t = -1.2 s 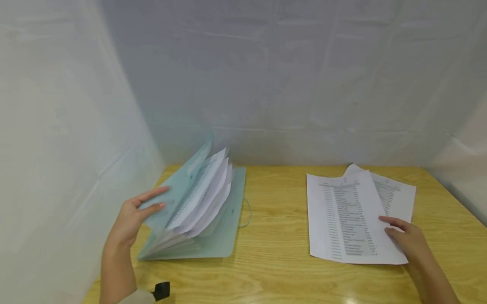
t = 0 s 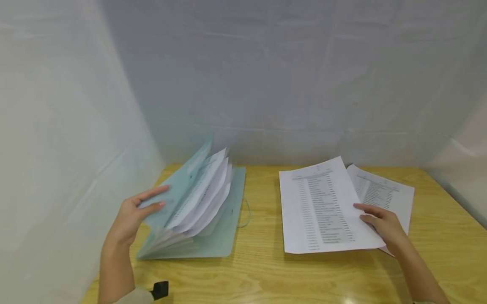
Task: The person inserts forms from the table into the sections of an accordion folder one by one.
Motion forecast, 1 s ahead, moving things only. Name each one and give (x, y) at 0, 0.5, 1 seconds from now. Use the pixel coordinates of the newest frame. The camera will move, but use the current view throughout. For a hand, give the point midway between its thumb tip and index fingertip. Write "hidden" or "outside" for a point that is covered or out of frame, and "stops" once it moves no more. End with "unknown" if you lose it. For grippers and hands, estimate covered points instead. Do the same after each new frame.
printed paper form: (324, 208) (309, 204) (303, 204)
right hand: (348, 207) (336, 200) (329, 199)

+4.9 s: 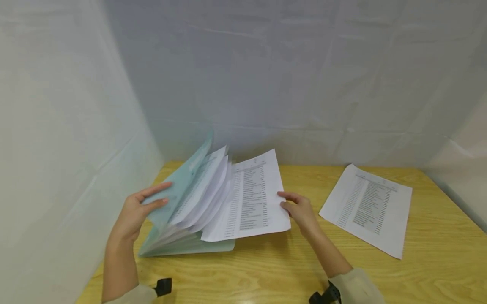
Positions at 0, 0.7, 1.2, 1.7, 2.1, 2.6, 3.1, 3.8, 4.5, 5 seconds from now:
printed paper form: (247, 198) (244, 197) (238, 199) (235, 201) (233, 201) (229, 202) (230, 203) (230, 204) (228, 206) (225, 208)
right hand: (273, 197) (269, 196) (261, 198) (252, 198) (246, 199) (239, 202) (240, 200) (237, 200) (229, 203) (225, 205)

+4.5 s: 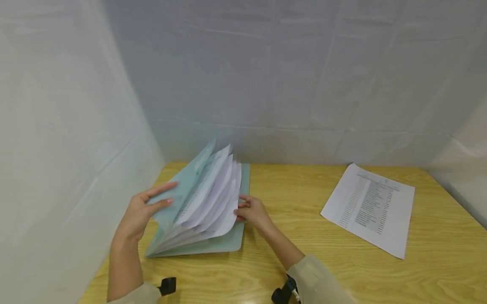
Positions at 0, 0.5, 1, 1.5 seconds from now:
right hand: (230, 202) (226, 204) (231, 203) (255, 199)

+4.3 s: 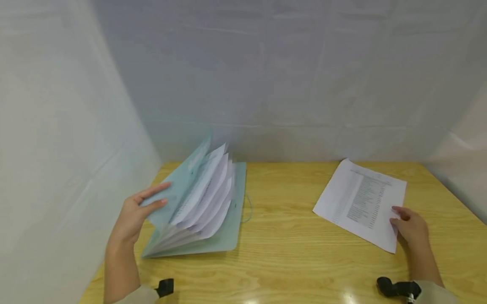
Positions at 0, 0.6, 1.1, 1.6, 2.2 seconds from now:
printed paper form: (363, 201) (361, 208) (361, 209) (363, 207) (363, 212)

